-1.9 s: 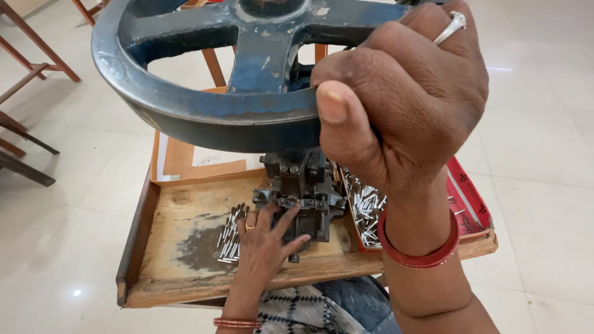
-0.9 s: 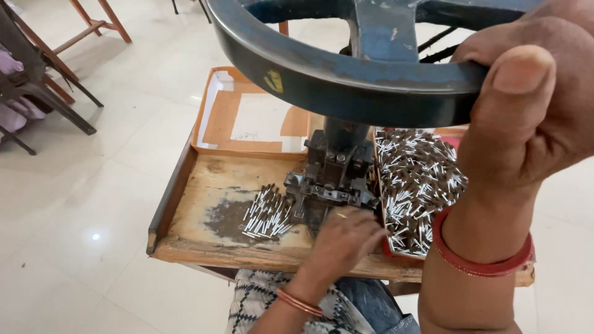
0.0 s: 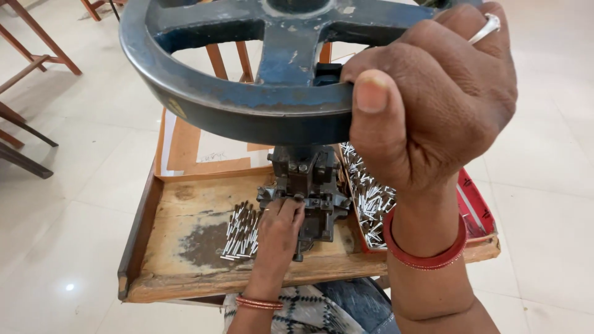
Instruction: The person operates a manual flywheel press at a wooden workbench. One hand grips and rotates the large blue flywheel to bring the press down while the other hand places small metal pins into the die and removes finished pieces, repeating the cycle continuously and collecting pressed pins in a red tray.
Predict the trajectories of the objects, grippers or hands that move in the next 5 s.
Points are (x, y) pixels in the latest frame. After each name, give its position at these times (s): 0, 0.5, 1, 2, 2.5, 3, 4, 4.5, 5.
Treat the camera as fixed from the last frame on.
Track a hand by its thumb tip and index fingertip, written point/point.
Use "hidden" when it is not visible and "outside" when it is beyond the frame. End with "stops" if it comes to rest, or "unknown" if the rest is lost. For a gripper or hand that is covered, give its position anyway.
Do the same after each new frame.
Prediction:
large blue flywheel: (295, 39) (298, 37) (287, 45) (282, 62) (279, 63) (294, 54) (277, 57) (279, 64) (274, 67)
small metal pin: hidden hidden hidden hidden (258, 225) (298, 203) hidden hidden hidden
small metal pin: hidden hidden hidden hidden (201, 248) (201, 248) (201, 248) (191, 241) (243, 225)
left hand: (303, 209)/(298, 207) (313, 237)/(302, 206) (310, 221)/(295, 193) (195, 234)/(192, 239) (252, 233)/(250, 226) (316, 228)/(296, 202) (308, 219)/(312, 210) (200, 247)/(192, 244) (199, 242)/(196, 241)
right hand: (373, 78)/(357, 73) (359, 88)/(359, 77) (157, 122)/(232, 129) (382, 94)/(361, 91) (355, 97)/(352, 90) (334, 92)/(338, 90) (391, 87)/(373, 92) (378, 90)/(351, 82) (367, 99)/(353, 78)

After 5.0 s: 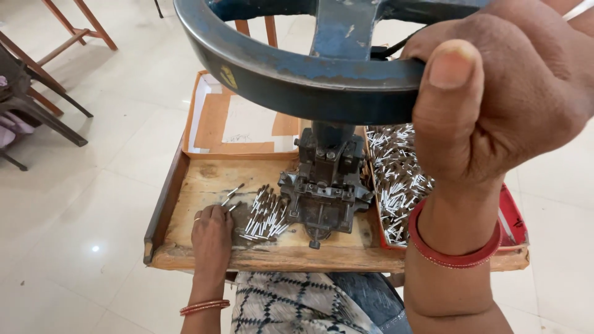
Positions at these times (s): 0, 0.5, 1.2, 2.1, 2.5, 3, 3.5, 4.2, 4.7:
large blue flywheel: (345, 30) (378, 11) (384, 8) (352, 17) (350, 21) (383, 8) (382, 13) outside outside
small metal pin: (280, 200) (345, 187) (343, 185) hidden hidden hidden hidden hidden hidden
small metal pin: (227, 199) (227, 199) (227, 199) (227, 199) (226, 200) (333, 193) (332, 187) hidden hidden
left hand: (228, 214)/(224, 213) (334, 197)/(329, 194) (336, 225)/(329, 194) (390, 213)/(397, 184) (223, 206)/(220, 205) (329, 202)/(324, 200) (344, 228)/(330, 190) (341, 213)/(332, 187) (339, 202)/(338, 190)
right hand: (453, 66)/(427, 49) (437, 47)/(425, 49) (465, 59)/(432, 55) (505, 48)/(443, 52) (447, 55)/(424, 56) (452, 50)/(423, 61) (464, 64)/(433, 68) (418, 52)/(432, 79) (397, 74)/(429, 75)

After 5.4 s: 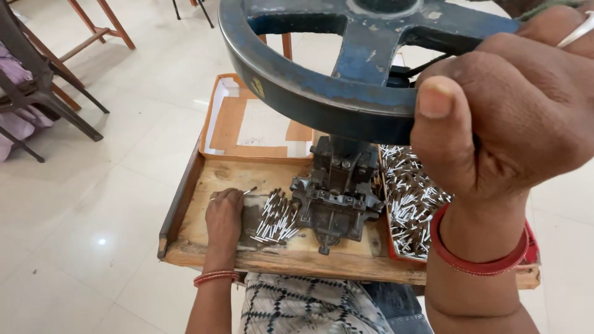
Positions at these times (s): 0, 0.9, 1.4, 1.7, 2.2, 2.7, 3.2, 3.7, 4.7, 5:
large blue flywheel: (379, 39) (386, 44) (397, 33) (360, 41) (369, 56) (363, 51) (390, 42) (387, 45) (386, 36) (364, 38)
small metal pin: (249, 191) (349, 189) hidden hidden hidden hidden hidden hidden hidden hidden
left hand: (243, 196)/(238, 194) (347, 225)/(330, 195) (339, 231)/(335, 212) (338, 211)/(331, 198) (292, 216)/(281, 219) (250, 217)/(248, 214) (341, 209)/(330, 198) (344, 234)/(339, 201) (367, 213)/(373, 196) (264, 196)/(260, 197)
right hand: (425, 81)/(432, 82) (441, 98)/(437, 86) (263, 69)/(328, 122) (373, 97)/(389, 105) (502, 87)/(454, 108) (452, 86)/(428, 84) (447, 76)/(438, 81) (458, 84)/(437, 82) (470, 80)/(444, 94) (465, 73)/(438, 78)

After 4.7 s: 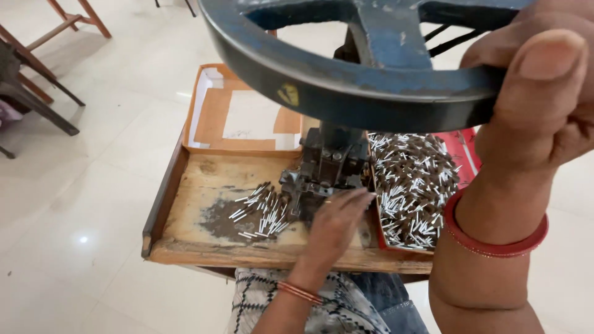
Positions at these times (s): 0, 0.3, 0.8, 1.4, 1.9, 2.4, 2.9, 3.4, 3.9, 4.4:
large blue flywheel: (385, 32) (363, 35) (366, 40) (394, 30) (392, 25) (348, 42) (368, 38) (384, 29) (393, 30) (378, 20)
small metal pin: hidden hidden (309, 200) (332, 193) hidden hidden hidden hidden hidden hidden
left hand: (364, 213)/(370, 195) (260, 196)/(256, 197) (302, 212)/(299, 205) (341, 228)/(334, 196) (331, 215)/(327, 193) (364, 220)/(370, 202) (235, 213)/(232, 212) (334, 202)/(324, 200) (339, 229)/(331, 197) (325, 218)/(326, 206)
right hand: (471, 78)/(443, 92) (467, 70)/(437, 76) (429, 77)/(420, 85) (442, 72)/(435, 72) (247, 75)/(291, 113) (462, 93)/(428, 90) (469, 80)/(434, 86) (439, 76)/(430, 90) (445, 76)/(442, 91) (301, 92)/(363, 121)

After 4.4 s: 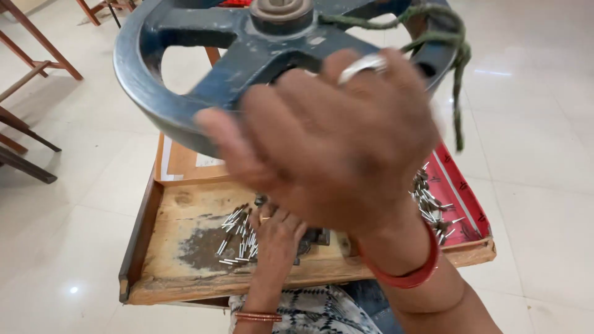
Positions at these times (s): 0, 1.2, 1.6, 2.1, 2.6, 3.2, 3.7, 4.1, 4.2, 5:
large blue flywheel: (281, 42) (296, 49) (304, 53) (303, 45) (276, 53) (282, 64) (259, 70) (292, 60) (288, 59) (304, 48)
left hand: (302, 226)/(301, 213) (303, 211)/(297, 209) (320, 239)/(307, 205) (310, 236)/(296, 207) (324, 217)/(332, 203) (218, 243)/(213, 240) (226, 240)/(224, 232) (225, 236)/(222, 234) (239, 236)/(235, 227) (317, 236)/(308, 206)
right hand: (217, 120)/(292, 137) (353, 84)/(352, 92) (352, 87)/(356, 90) (154, 105)/(210, 136) (389, 68)/(363, 79) (341, 99)/(346, 95) (315, 108)/(321, 101) (346, 92)/(356, 93) (343, 97)/(351, 95) (342, 93)/(343, 89)

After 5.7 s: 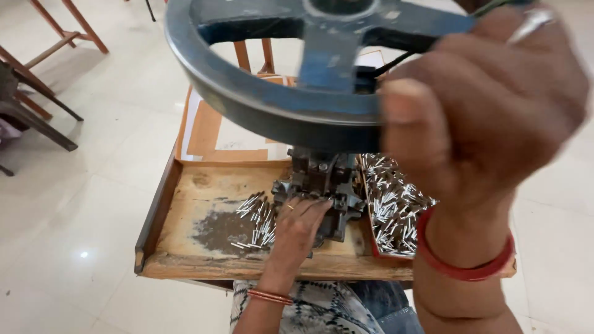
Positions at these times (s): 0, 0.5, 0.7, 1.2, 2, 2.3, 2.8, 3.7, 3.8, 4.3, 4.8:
large blue flywheel: (336, 42) (344, 44) (351, 42) (367, 33) (374, 27) (376, 18) (344, 29) (363, 23) (364, 26) (373, 26) (375, 21)
left hand: (321, 212)/(330, 202) (239, 211)/(238, 207) (243, 213)/(244, 209) (332, 214)/(319, 200) (333, 227)/(327, 198) (327, 217)/(321, 190) (351, 221)/(344, 219) (327, 204)/(320, 200) (335, 214)/(317, 195) (333, 232)/(324, 200) (328, 218)/(320, 191)
right hand: (406, 91)/(406, 104) (441, 102)/(416, 94) (422, 95)/(407, 82) (421, 79)/(411, 88) (420, 82)/(414, 90) (227, 97)/(289, 124) (459, 67)/(421, 83) (431, 69)/(416, 81) (426, 71)/(413, 83) (430, 77)/(416, 80) (230, 98)/(305, 138)

